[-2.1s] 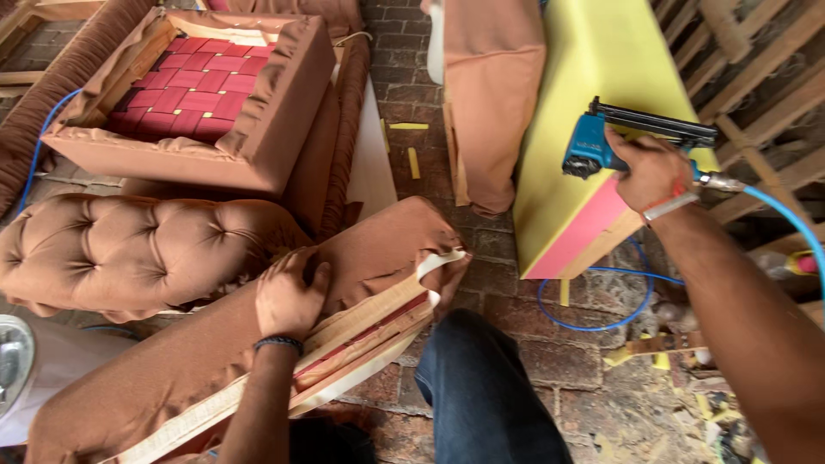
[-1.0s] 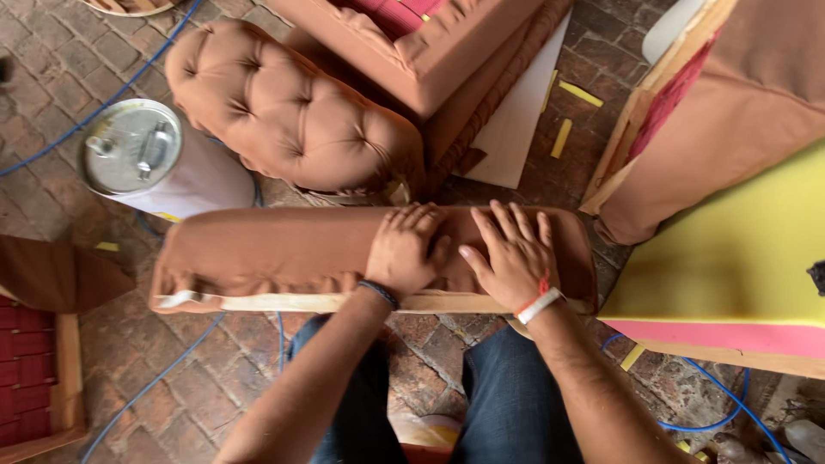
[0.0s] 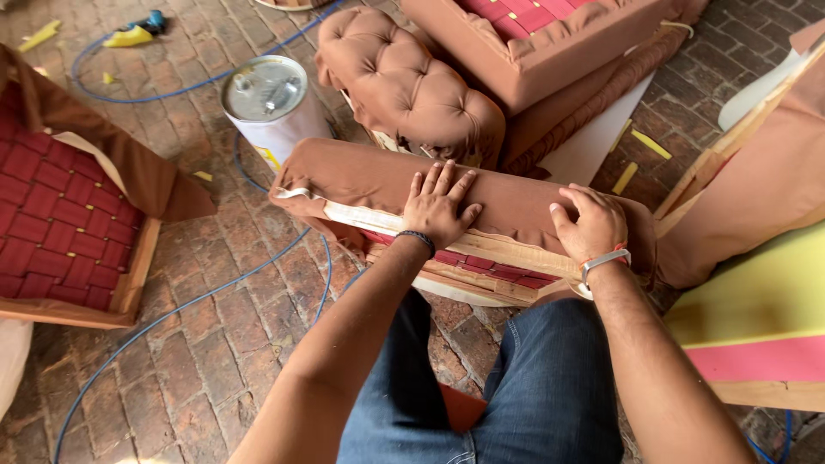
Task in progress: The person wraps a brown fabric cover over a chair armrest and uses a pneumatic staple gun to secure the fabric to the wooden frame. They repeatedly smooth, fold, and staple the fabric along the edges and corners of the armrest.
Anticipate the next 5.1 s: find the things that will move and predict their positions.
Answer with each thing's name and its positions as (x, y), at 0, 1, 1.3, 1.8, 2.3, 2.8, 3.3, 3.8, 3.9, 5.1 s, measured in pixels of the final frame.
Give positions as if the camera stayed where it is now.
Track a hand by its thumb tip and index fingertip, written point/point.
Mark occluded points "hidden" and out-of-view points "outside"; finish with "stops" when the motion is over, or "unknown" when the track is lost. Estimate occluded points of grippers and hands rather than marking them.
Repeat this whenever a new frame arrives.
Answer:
brown fabric-covered wooden armrest frame: (462, 222) (462, 228) (459, 225) (463, 230) (500, 219) (559, 201) (556, 200) (537, 170) (524, 155) (383, 202)
left hand: (480, 206)/(471, 168) (388, 180)/(364, 152) (385, 181)/(362, 153) (310, 173)/(280, 169) (320, 150)/(326, 143) (455, 142)/(431, 88) (556, 176)/(507, 86) (363, 285)/(321, 253) (369, 279)/(321, 251) (459, 190)/(477, 143)
right hand: (554, 203)/(562, 187) (536, 221)/(555, 193) (537, 227)/(556, 199) (537, 228)/(556, 200) (606, 211)/(619, 198) (489, 268)/(505, 245) (407, 185)/(431, 171) (482, 163)/(503, 150) (506, 133)/(518, 120) (578, 189)/(538, 202)

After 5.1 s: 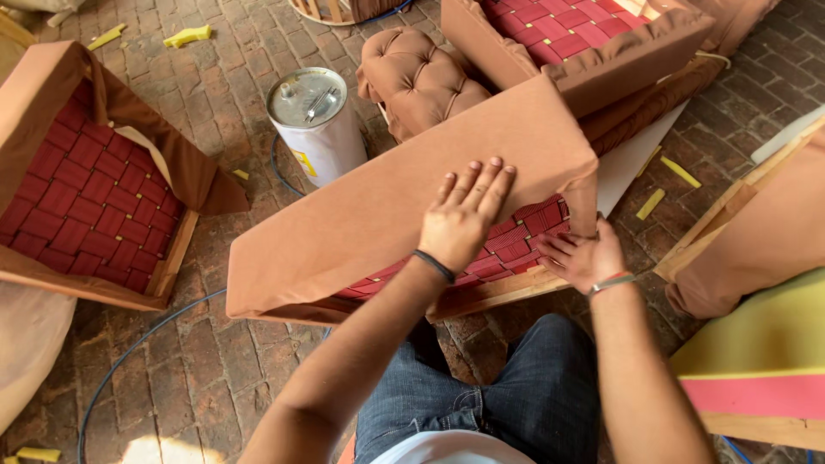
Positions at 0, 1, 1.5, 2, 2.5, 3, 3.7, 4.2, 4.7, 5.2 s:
brown fabric-covered wooden armrest frame: (412, 213) (473, 244) (475, 247) (476, 249) (471, 241) (475, 242) (474, 237) (479, 243) (461, 251) (470, 245)
left hand: (486, 206)/(506, 165) (379, 210)/(350, 188) (367, 208)/(341, 195) (367, 210)/(342, 195) (350, 198)/(339, 189) (358, 206)/(343, 196) (409, 222)/(386, 187) (415, 214)/(395, 184) (381, 197)/(367, 201) (351, 199)/(339, 197)
right hand: (599, 212)/(559, 221) (541, 240)/(559, 205) (548, 238)/(566, 204) (491, 247)/(511, 207) (486, 239)/(508, 200) (486, 246)/(512, 208) (554, 209)/(578, 178) (477, 224)/(485, 187) (517, 209)/(538, 184) (627, 222)/(655, 228)

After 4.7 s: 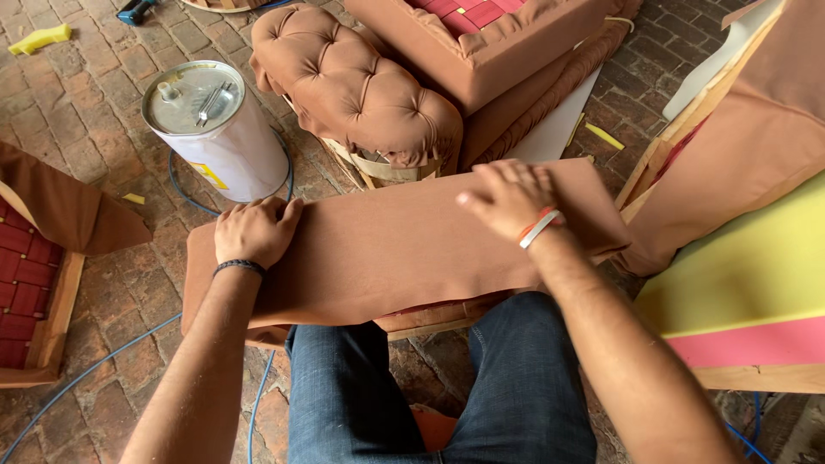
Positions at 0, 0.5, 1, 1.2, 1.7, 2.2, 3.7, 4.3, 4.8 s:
brown fabric-covered wooden armrest frame: (406, 251) (415, 243) (392, 224) (389, 217) (385, 218) (385, 218) (382, 210) (384, 220) (398, 230)
left hand: (300, 201)/(285, 209) (262, 209)/(249, 209) (226, 222)/(211, 226) (334, 235)/(272, 193) (360, 255)/(359, 215) (368, 241)/(369, 229) (360, 232)/(360, 231) (369, 262)/(375, 251) (355, 252)/(357, 246)
right hand: (461, 195)/(479, 164) (576, 193)/(602, 196) (513, 172)/(519, 146) (414, 228)/(428, 191) (416, 263)/(404, 195) (418, 239)/(401, 201) (409, 230)/(401, 226) (404, 243)/(397, 243) (417, 273)/(410, 274)

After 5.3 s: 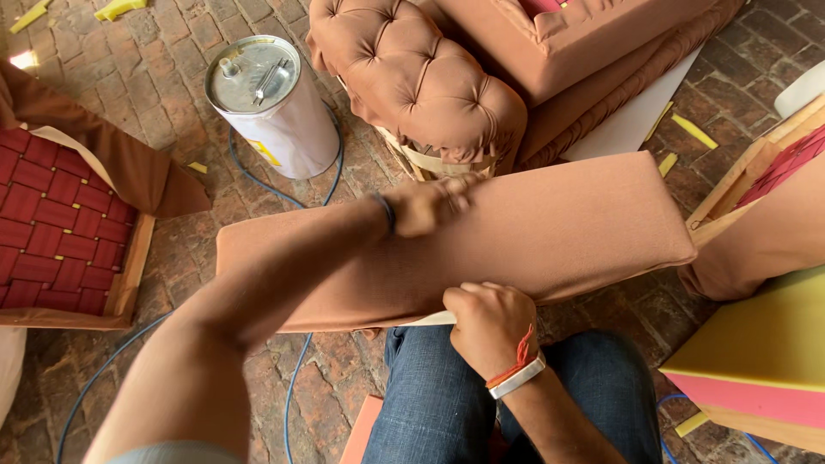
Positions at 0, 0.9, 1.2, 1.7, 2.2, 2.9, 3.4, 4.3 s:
brown fabric-covered wooden armrest frame: (458, 245) (450, 210) (441, 194) (437, 208) (419, 216) (456, 194) (458, 192) (440, 259)
blue pneumatic staple gun with hose: hidden hidden hidden hidden outside (493, 262) (478, 264) (618, 227)
left hand: (470, 205)/(482, 194) (444, 257)/(466, 201) (439, 231)/(476, 177) (437, 234)/(480, 173) (443, 241)/(483, 178) (442, 231)/(497, 165) (438, 228)/(497, 166) (453, 282)/(504, 241)
right hand: (466, 312)/(463, 316) (452, 259)/(456, 262) (447, 222)/(453, 228) (686, 280)/(708, 280) outside (482, 278)/(492, 248) (471, 281)/(479, 250) (612, 252)/(610, 202)

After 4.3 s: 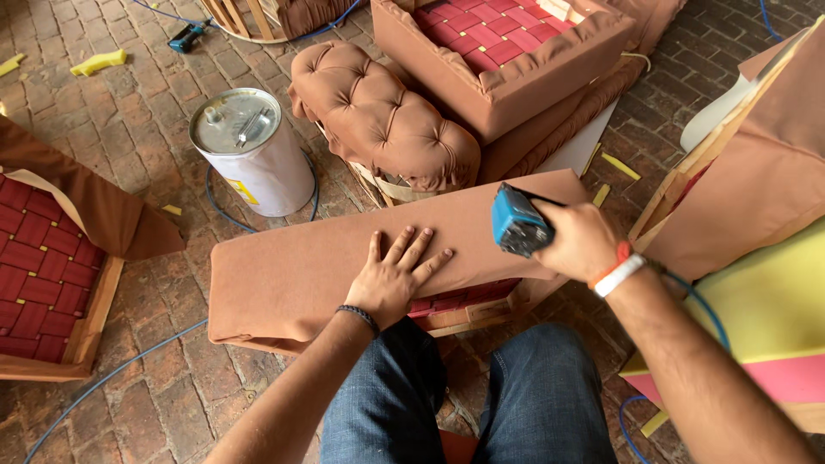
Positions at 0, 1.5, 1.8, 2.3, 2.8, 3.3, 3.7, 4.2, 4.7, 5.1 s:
brown fabric-covered wooden armrest frame: (400, 264) (375, 250) (379, 250) (376, 241) (365, 241) (356, 237) stops
blue pneumatic staple gun with hose: (528, 222) (382, 106) (369, 113) stops
left hand: (411, 285)/(450, 245) (315, 226)/(307, 242) (308, 224)/(302, 238) (302, 220)/(298, 232) (286, 269)/(244, 245) (218, 265)/(201, 248) (409, 252)/(394, 203) (430, 234)/(434, 216) (428, 232)/(432, 220) (429, 225)/(427, 222)
right hand: (533, 248)/(527, 209) (380, 137)/(354, 106) (370, 141)/(351, 111) (465, 147)/(479, 127) (454, 141)/(476, 110) (451, 153)/(476, 114) (459, 189)/(465, 156) (472, 218)/(463, 205) (463, 219)/(456, 213) (470, 215)/(456, 207)

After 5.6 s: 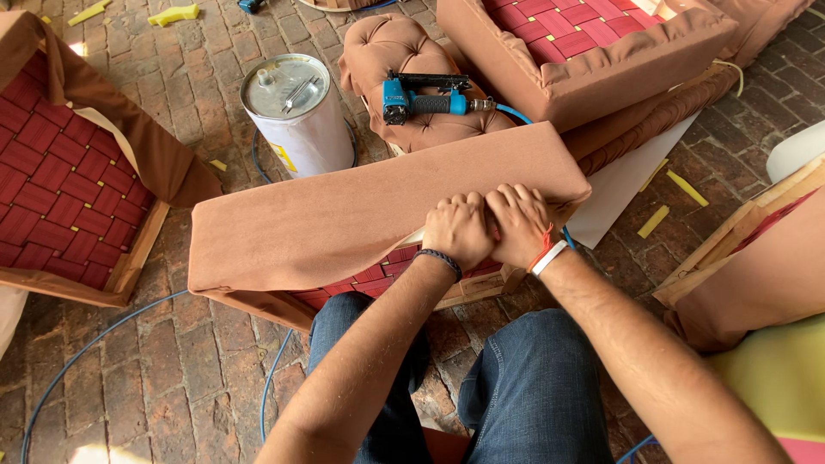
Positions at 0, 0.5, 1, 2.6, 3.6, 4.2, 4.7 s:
brown fabric-covered wooden armrest frame: (387, 222) (391, 224) (393, 228) (395, 215) (412, 222) (388, 217) (378, 218)
blue pneumatic staple gun with hose: (425, 98) (425, 98) (425, 98) (425, 98) (425, 98) (420, 92) (442, 107)
left hand: (482, 222)/(467, 213) (488, 220)/(484, 222) (442, 163)/(433, 164) (478, 243)/(512, 186) (480, 242)/(512, 186) (481, 232)/(499, 180) (481, 235)/(506, 177)
right hand: (496, 229)/(495, 204) (504, 222)/(498, 217) (505, 247)/(508, 250) (483, 224)/(484, 222) unknown

